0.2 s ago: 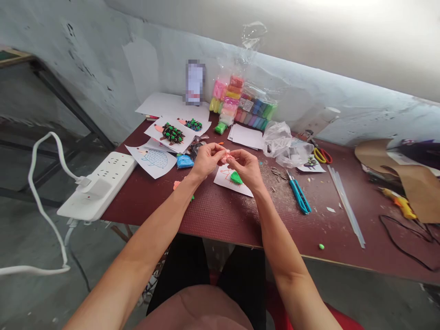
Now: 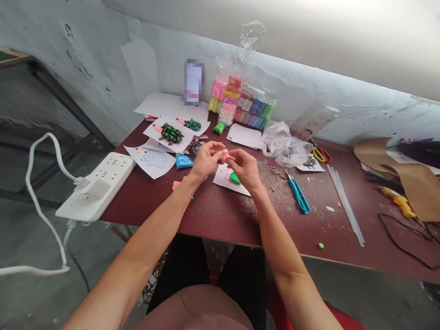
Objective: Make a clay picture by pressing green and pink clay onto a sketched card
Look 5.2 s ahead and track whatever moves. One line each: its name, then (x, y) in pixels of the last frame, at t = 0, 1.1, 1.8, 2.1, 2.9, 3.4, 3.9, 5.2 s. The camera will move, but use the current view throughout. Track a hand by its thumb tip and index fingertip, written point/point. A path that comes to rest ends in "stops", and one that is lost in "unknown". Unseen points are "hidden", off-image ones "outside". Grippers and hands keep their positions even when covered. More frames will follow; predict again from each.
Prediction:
small pink clay piece: (226, 155) (239, 155) hidden hidden hidden (228, 160) (228, 158) hidden
green clay lump: (234, 178) (234, 178) (234, 178) (237, 180) (214, 154) (206, 155) hidden hidden
left hand: (230, 149)/(223, 148) (219, 147)/(222, 146) (234, 171)/(235, 169) (233, 173)/(235, 172) (215, 148)/(218, 146) (213, 143)/(214, 149) (228, 157)/(227, 160) (206, 139)/(207, 139)
right hand: (223, 158)/(226, 157) (239, 150)/(239, 150) (241, 162)/(241, 160) (238, 163)/(238, 164) (234, 157)/(233, 161) (227, 158)/(228, 161) (225, 158)/(227, 159) (219, 148)/(216, 149)

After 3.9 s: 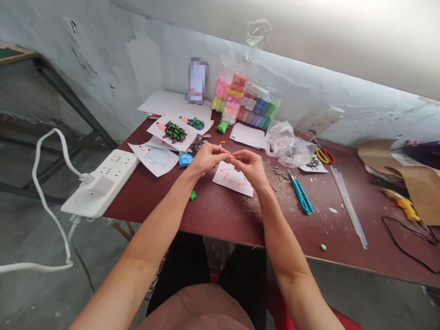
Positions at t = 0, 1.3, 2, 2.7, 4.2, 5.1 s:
left hand: (231, 156)/(230, 160) (210, 138)/(210, 138) (221, 146)/(219, 152) (220, 148)/(221, 153) (213, 161)/(218, 161) (234, 148)/(235, 148)
right hand: (228, 157)/(231, 158) (222, 147)/(219, 148) (224, 147)/(227, 150) (222, 152)/(221, 152) (224, 150)/(216, 150) (217, 158)/(222, 161)

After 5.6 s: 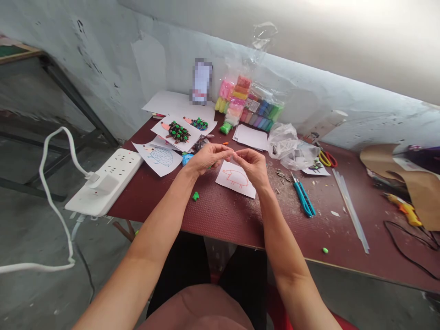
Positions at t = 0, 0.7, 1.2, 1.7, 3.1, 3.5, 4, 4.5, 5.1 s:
left hand: (233, 153)/(234, 155) (236, 157)/(231, 163) (237, 161)/(233, 165) (237, 155)/(234, 157) (235, 155)/(233, 155) (235, 158)/(232, 160) (235, 161)/(231, 160) (233, 164)/(232, 164) (232, 164)/(231, 163)

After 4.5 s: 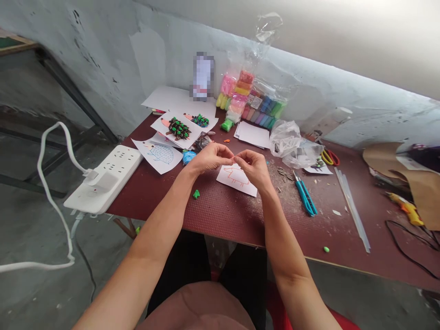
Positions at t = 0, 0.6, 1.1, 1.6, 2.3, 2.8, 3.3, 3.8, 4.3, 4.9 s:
small pink clay piece: (234, 159) (234, 160) (233, 161) (231, 160) (230, 163) (229, 169) stops
left hand: (234, 162)/(234, 161) (233, 162)/(232, 161) (232, 162)/(233, 163) (232, 160)/(232, 163) (227, 158)/(230, 163) (221, 164)/(224, 165) (220, 165)/(224, 166) (227, 169)/(227, 168) (225, 166)/(228, 166) (225, 165)/(228, 165)
right hand: (233, 158)/(235, 162) (234, 157)/(236, 161) (234, 158)/(236, 162) (232, 159)/(234, 163) (233, 163)/(234, 166) (231, 165)/(231, 170) (229, 166)/(231, 172) (232, 167)/(231, 172) (231, 167)/(231, 168) (235, 167)/(231, 167)

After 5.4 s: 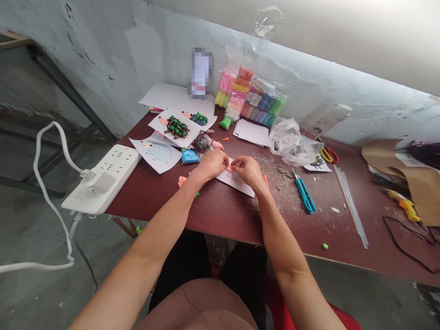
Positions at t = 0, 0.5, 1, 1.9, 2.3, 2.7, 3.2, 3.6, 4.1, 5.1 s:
right hand: (234, 168)/(229, 166) (228, 170)/(228, 169) (231, 170)/(226, 170) (231, 171)/(227, 172) (231, 171)/(226, 170) (229, 171)/(225, 170) (235, 170)/(231, 173) (231, 171)/(229, 172) (237, 168)/(240, 170) (233, 168)/(227, 167)

